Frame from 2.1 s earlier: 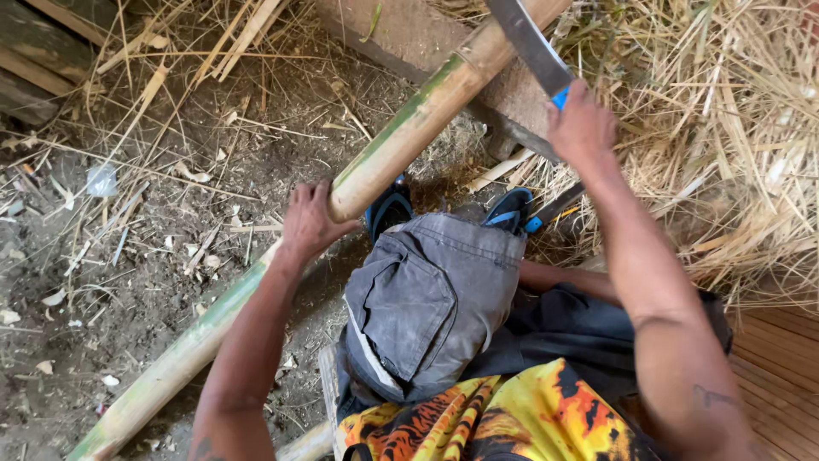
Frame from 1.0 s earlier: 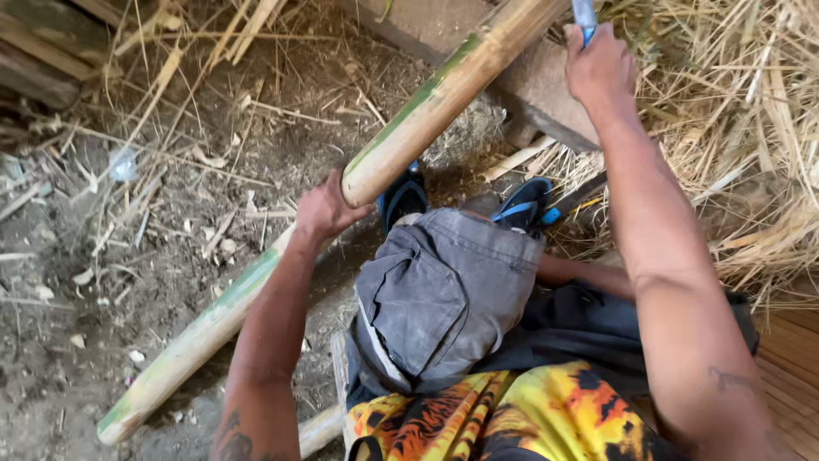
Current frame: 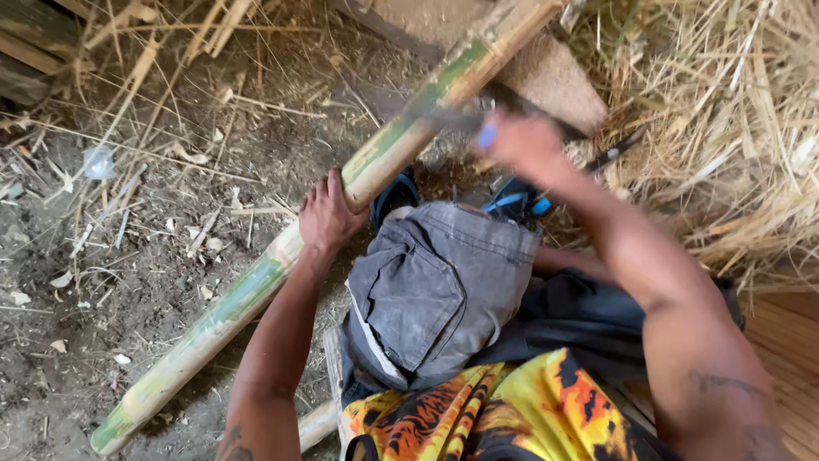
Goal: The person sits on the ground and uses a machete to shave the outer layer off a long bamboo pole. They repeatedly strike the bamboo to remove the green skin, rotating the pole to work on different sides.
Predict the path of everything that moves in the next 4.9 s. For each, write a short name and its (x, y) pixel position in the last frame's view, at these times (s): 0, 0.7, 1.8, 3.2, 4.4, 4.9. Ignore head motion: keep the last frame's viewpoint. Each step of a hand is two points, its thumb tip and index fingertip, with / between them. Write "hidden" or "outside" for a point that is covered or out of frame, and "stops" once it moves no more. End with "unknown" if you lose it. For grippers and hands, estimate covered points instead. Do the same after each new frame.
long green bamboo pole: (360, 181) (359, 182) (348, 167) (347, 175) (358, 178) (361, 182)
machete with blue handle: (448, 118) (577, 11) (491, 34) (490, 51) (527, 35) (621, 11)
left hand: (369, 209)/(332, 168) (368, 211)/(332, 169) (354, 194)/(321, 155) (362, 202)/(323, 161) (364, 205)/(333, 166) (368, 212)/(330, 171)
right hand: (468, 139)/(504, 111) (567, 36)/(589, 59) (495, 70)/(518, 77) (493, 98)/(520, 93) (530, 69)/(559, 80) (609, 33)/(627, 56)

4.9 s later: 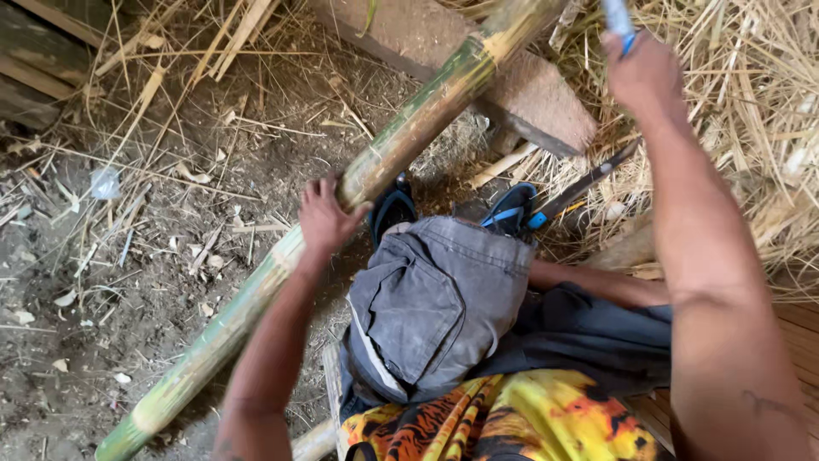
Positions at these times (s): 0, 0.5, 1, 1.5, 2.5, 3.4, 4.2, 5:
long green bamboo pole: (361, 183) (349, 166) (347, 164) (348, 170) (353, 176) (358, 174) (359, 177) (330, 207)
machete with blue handle: (617, 17) (484, 60) (481, 49) (518, 36) (565, 7) (456, 105) (465, 80) (577, 31)
left hand: (368, 213)/(330, 172) (359, 194)/(325, 149) (360, 194)/(324, 156) (362, 195)/(323, 159) (366, 202)/(326, 163) (368, 207)/(329, 165) (366, 210)/(339, 162) (297, 278)/(265, 238)
right hand: (606, 37)/(623, 60) (486, 101)/(511, 99) (489, 89)/(512, 90) (520, 72)/(540, 78) (562, 40)/(576, 58) (484, 125)/(510, 101) (484, 120)/(517, 116) (566, 71)/(587, 89)

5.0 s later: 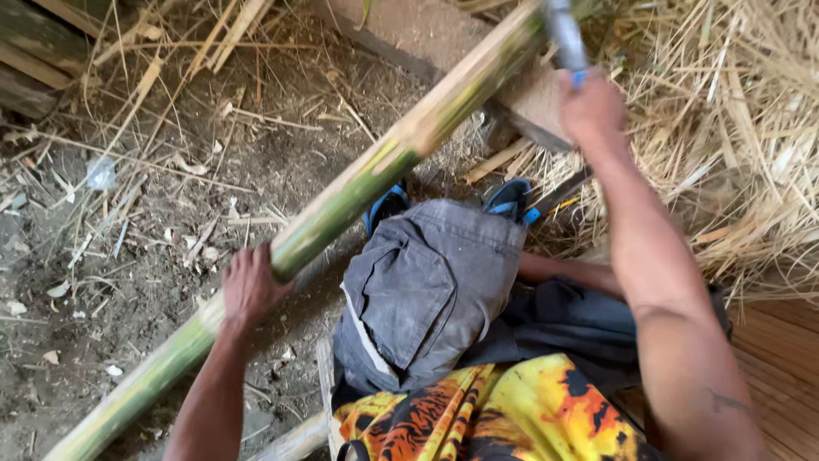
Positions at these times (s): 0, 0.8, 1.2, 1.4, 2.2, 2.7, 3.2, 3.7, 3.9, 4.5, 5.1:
long green bamboo pole: (330, 214) (353, 174) (348, 181) (357, 168) (356, 163) (353, 161) (353, 165) (358, 168) (361, 169) stops
machete with blue handle: (567, 38) (541, 90) (610, 78) (626, 65) (644, 58) (546, 47) (542, 40) (556, 34) (653, 33) (467, 86) (440, 135)
left hand: (298, 284)/(266, 245) (351, 206)/(344, 155) (345, 218)/(329, 161) (363, 201)/(337, 144) (361, 192)/(334, 141) (360, 191)/(333, 140) (358, 191)/(330, 140) (363, 196)/(336, 145) (368, 199)/(337, 148) stops
right hand: (558, 76)/(580, 94) (530, 142)/(546, 134) (593, 106)/(598, 107) (605, 73)/(610, 75) (642, 30)/(636, 42) (542, 88)/(543, 85) (541, 79)/(545, 73) (556, 74)/(555, 64) (625, 32)/(632, 25) (497, 133)/(506, 134) (510, 149)/(514, 146)

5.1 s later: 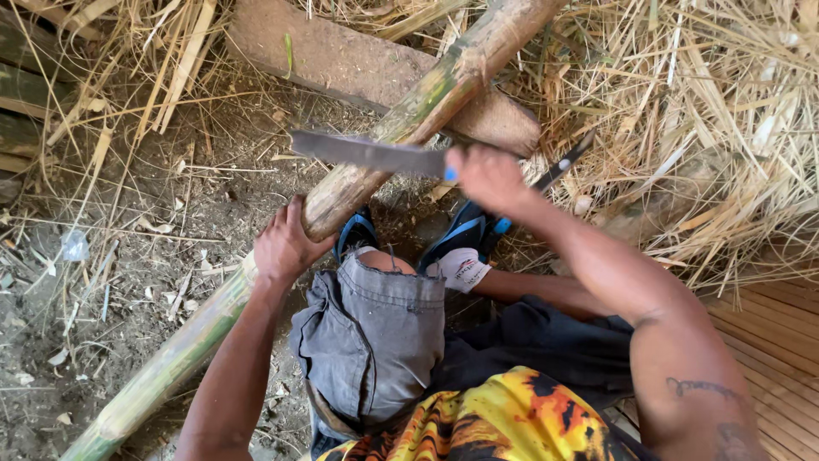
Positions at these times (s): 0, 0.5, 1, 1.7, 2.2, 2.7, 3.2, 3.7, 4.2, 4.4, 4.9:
long green bamboo pole: (328, 210) (328, 211) (324, 204) (324, 196) (326, 193) (328, 191) (323, 194) (325, 190) (326, 199) (332, 202) (333, 194)
machete with blue handle: (401, 159) (422, 134) (496, 57) (361, 162) (373, 161) (404, 148) (439, 66) (542, 17) (485, 61) (376, 152) (404, 125)
left hand: (335, 236)/(298, 191) (337, 239)/(296, 194) (331, 234)/(295, 194) (335, 224)/(299, 186) (334, 224)/(299, 189) (337, 221)/(300, 186) (333, 223)/(302, 182) (332, 221)/(303, 175) (336, 230)/(305, 183) (340, 232)/(306, 191) (344, 221)/(311, 186)
right hand: (473, 161)/(478, 157) (500, 139)/(503, 131) (517, 116)/(529, 102) (438, 166)/(437, 163) (454, 159)/(448, 152) (474, 150)/(468, 146) (484, 122)/(484, 108) (552, 83)/(563, 64) (512, 128)/(521, 116) (444, 177)/(441, 169) (476, 149)/(469, 138)

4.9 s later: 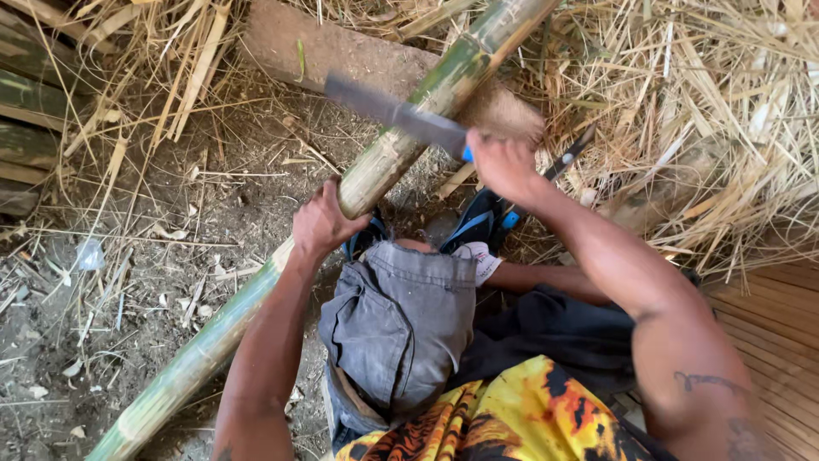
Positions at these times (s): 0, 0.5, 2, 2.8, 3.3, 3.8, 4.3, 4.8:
long green bamboo pole: (357, 193) (357, 191) (373, 196) (363, 190) (362, 186) (364, 188) (379, 195) (382, 196)
machete with blue handle: (425, 125) (429, 98) (483, 75) (410, 165) (422, 130) (489, 95) (436, 128) (517, 79)
left hand: (369, 219)/(334, 186) (365, 219)/(331, 178) (382, 220)/(353, 182) (374, 213)/(350, 174) (371, 215)/(353, 177) (372, 212)/(343, 175) (390, 221)/(359, 181) (389, 220)/(358, 183)
right hand: (495, 146)/(488, 136) (490, 134)/(489, 128) (523, 128)/(522, 116) (484, 163)/(477, 165) (494, 142)/(488, 138) (553, 128)/(551, 123) (501, 162)/(494, 156) (547, 128)/(551, 118)

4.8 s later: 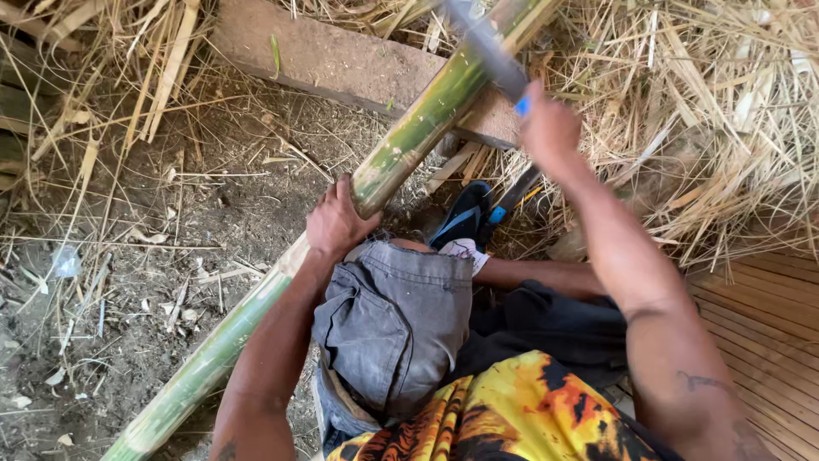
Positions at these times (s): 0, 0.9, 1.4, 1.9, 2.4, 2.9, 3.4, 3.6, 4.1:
long green bamboo pole: (369, 191) (358, 192) (356, 191) (350, 192) (351, 193) (356, 194) (358, 200) (356, 191) (344, 188)
machete with blue handle: (499, 64) (455, 73) (518, 32) (537, 29) (575, 23) (505, 49) (542, 30) (575, 28) (440, 68)
left hand: (377, 215)/(343, 178) (369, 217)/(332, 178) (366, 217)/(338, 184) (365, 217)/(339, 183) (365, 217)/(336, 181) (372, 217)/(337, 177) (380, 220)/(338, 174) (372, 218)/(332, 175) (352, 215)/(320, 182)
right hand: (531, 113)/(535, 103) (477, 124)/(493, 109) (548, 78)/(550, 60) (551, 63)/(551, 45) (579, 47)/(587, 27) (533, 88)/(540, 74) (555, 82)/(563, 49) (580, 81)/(594, 47) (476, 119)/(480, 100)

